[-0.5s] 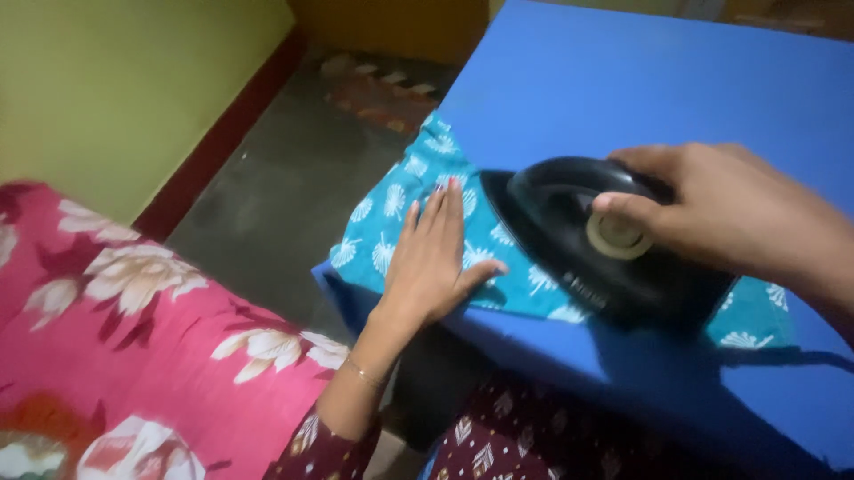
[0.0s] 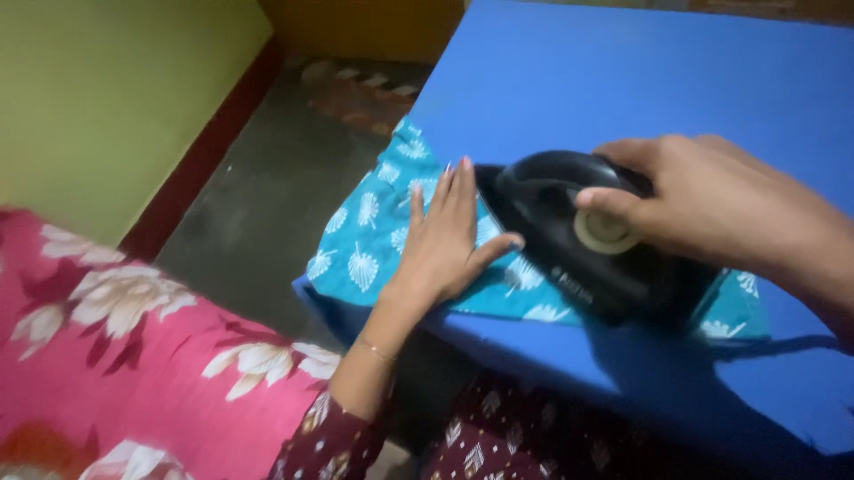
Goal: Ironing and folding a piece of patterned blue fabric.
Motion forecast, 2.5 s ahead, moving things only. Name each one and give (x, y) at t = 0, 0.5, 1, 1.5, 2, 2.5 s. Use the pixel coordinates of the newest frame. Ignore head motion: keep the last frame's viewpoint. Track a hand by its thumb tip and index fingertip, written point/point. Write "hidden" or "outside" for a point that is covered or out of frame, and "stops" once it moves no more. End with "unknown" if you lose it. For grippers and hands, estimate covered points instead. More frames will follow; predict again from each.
black electric iron: (595, 240) (642, 252) (709, 263) (715, 243) (720, 243) (737, 241)
left hand: (518, 245)/(458, 165) (519, 246)/(463, 168) (519, 243)/(464, 167) (513, 238)/(465, 167) (502, 238)/(460, 167) (501, 234)/(464, 169)
right hand: (586, 201)/(606, 164) (634, 213)/(648, 191) (707, 223)/(725, 199) (714, 198)/(740, 177) (713, 204)/(732, 180) (739, 196)/(750, 174)

